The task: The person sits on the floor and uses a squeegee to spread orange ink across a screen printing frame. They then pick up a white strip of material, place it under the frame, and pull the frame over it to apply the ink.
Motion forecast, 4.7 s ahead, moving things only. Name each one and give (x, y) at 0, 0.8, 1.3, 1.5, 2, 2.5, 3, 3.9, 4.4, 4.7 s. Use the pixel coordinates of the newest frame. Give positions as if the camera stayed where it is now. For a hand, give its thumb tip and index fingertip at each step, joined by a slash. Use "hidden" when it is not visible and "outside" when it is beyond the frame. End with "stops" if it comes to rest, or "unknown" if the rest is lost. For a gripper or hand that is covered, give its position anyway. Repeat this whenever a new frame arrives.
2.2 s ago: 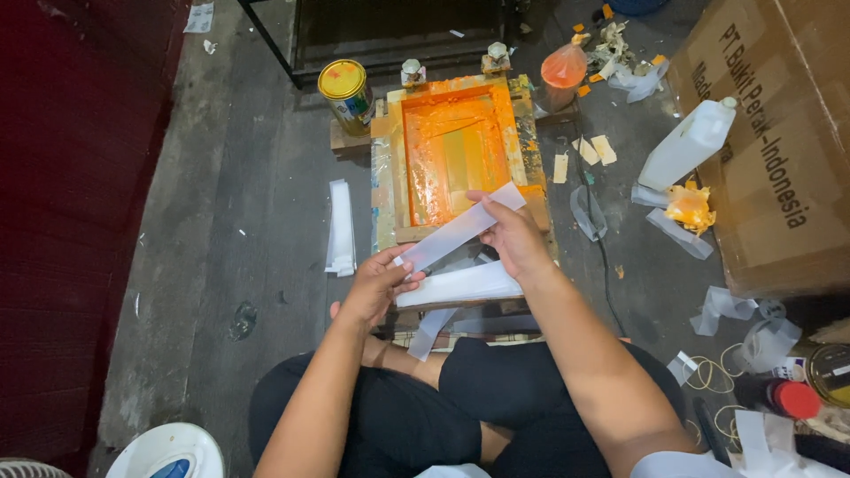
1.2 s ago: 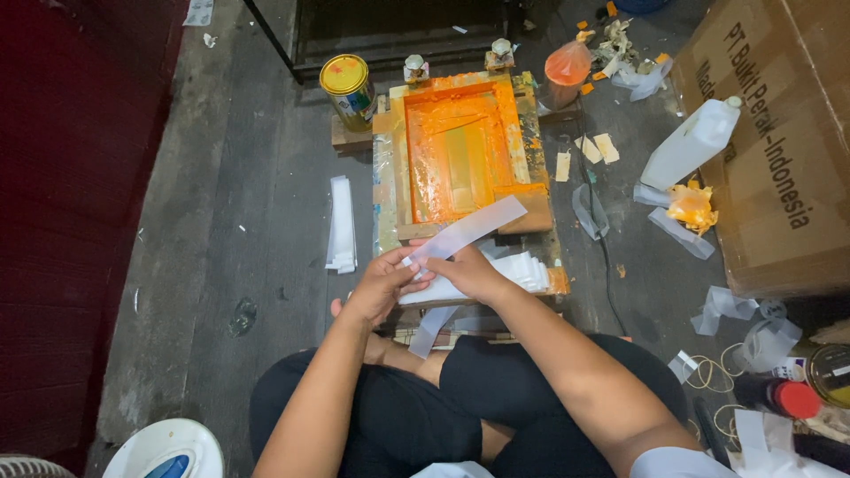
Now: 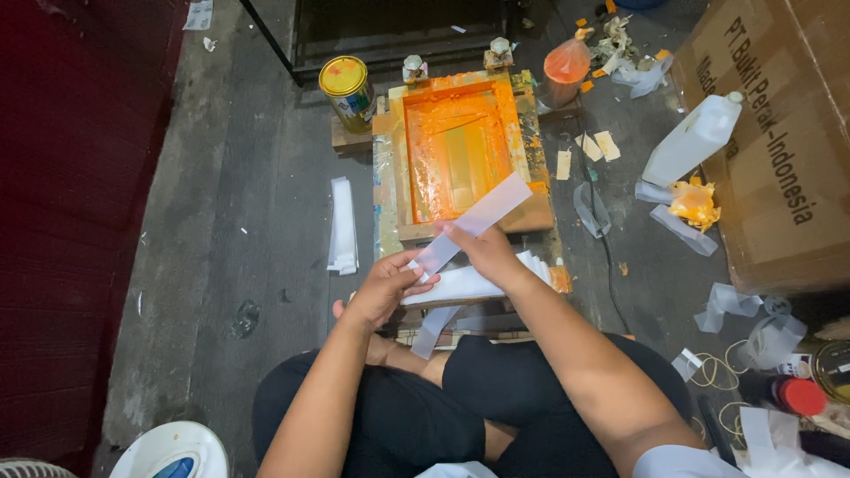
translucent white strip: (470, 226) (468, 228) (467, 228) (463, 228) (458, 229) (454, 231) (432, 253) (287, 229) (290, 210) (294, 213)
left hand: (425, 268)/(433, 249) (425, 267)/(432, 249) (421, 265)/(427, 248) (415, 263)/(421, 247) (408, 261)/(414, 245) (402, 257)/(409, 241) (387, 261)/(388, 244) (326, 247)/(322, 237) (336, 247)/(338, 242) (337, 248)/(338, 245)
right hand: (439, 232)/(444, 219) (481, 197)/(467, 197) (503, 185)/(485, 186) (506, 184)/(487, 183) (505, 183)/(482, 187) (506, 184)/(498, 222) (499, 206)/(500, 237) (332, 183)/(327, 173) (331, 174)/(324, 173) (329, 184)/(326, 182)

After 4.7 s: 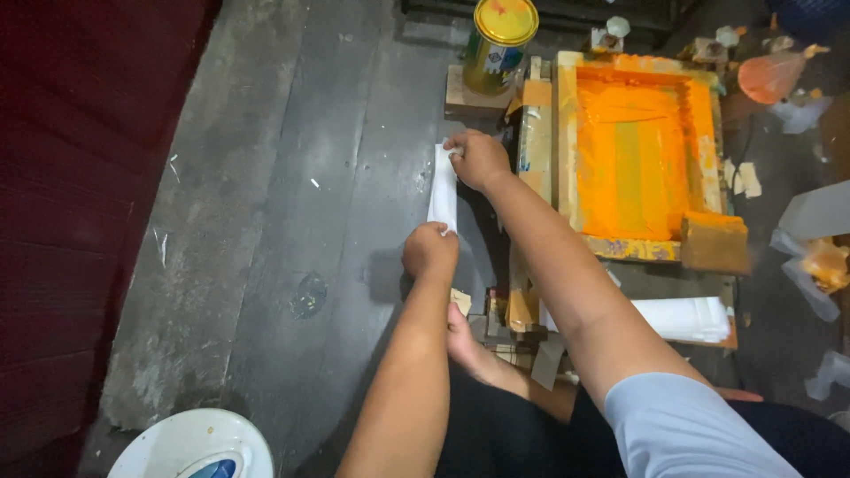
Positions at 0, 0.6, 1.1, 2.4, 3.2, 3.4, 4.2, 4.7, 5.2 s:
left hand: (449, 234)/(445, 229) (455, 245)/(445, 235) (473, 255)/(460, 231) (473, 252)/(457, 227) (493, 227)/(458, 196) (511, 229)/(477, 196) (620, 340)/(625, 297) (615, 351)/(604, 309) (605, 345)/(597, 312)
right hand: (455, 154)/(449, 149) (440, 186)/(441, 147) (427, 204)/(425, 177) (431, 183)/(436, 153) (563, 236)/(580, 183) (647, 272)/(674, 221) (793, 334)/(816, 287) (711, 345)/(700, 306) (718, 341)/(707, 308)

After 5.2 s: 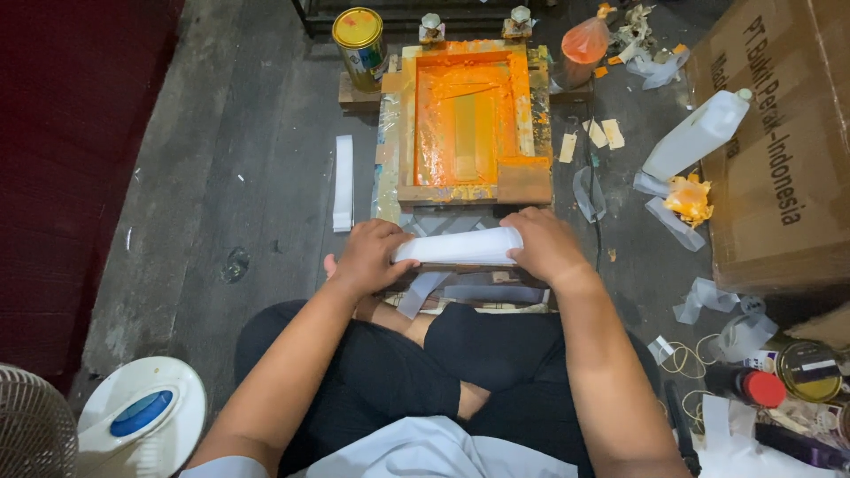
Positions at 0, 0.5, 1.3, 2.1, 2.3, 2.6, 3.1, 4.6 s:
translucent white strip: (458, 246) (460, 245) (448, 190) (425, 179) (420, 178) (403, 176) (412, 187) (480, 206)
left hand: (416, 262)/(411, 238) (418, 260)/(413, 237) (388, 193)/(387, 181) (376, 169)/(382, 164) (377, 170)/(385, 160) (380, 175)/(402, 160) (393, 185)/(430, 180) (437, 252)/(460, 243)
right hand: (511, 253)/(505, 228) (514, 251)/(507, 225) (507, 226)/(514, 188) (488, 222)/(493, 202) (480, 220)/(485, 207) (457, 227)/(465, 219) (435, 242)/(441, 235) (536, 178)/(527, 183)

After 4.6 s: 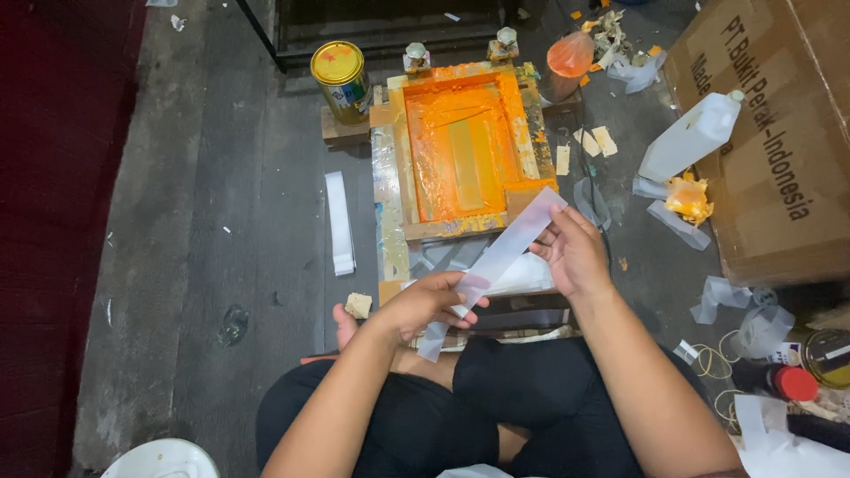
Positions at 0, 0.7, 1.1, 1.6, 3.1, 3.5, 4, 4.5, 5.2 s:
translucent white strip: (507, 248) (501, 252) (503, 260) (499, 267) (496, 245) (485, 242) (468, 223) (455, 237) (438, 241)
left hand: (462, 297)/(482, 282) (463, 263)/(488, 287) (478, 296)/(477, 288) (472, 304)/(488, 296) (452, 288)/(467, 287) (430, 285)/(451, 284) (424, 265)/(435, 274) (421, 277)/(435, 274) (405, 273)/(426, 266)
right hand: (554, 207)/(546, 213) (557, 205)/(543, 201) (552, 209)/(532, 191) (549, 210)/(535, 191) (491, 239)/(481, 225) (525, 211)/(511, 200) (526, 176)/(509, 165) (519, 233)/(495, 177) (519, 232)/(493, 188)

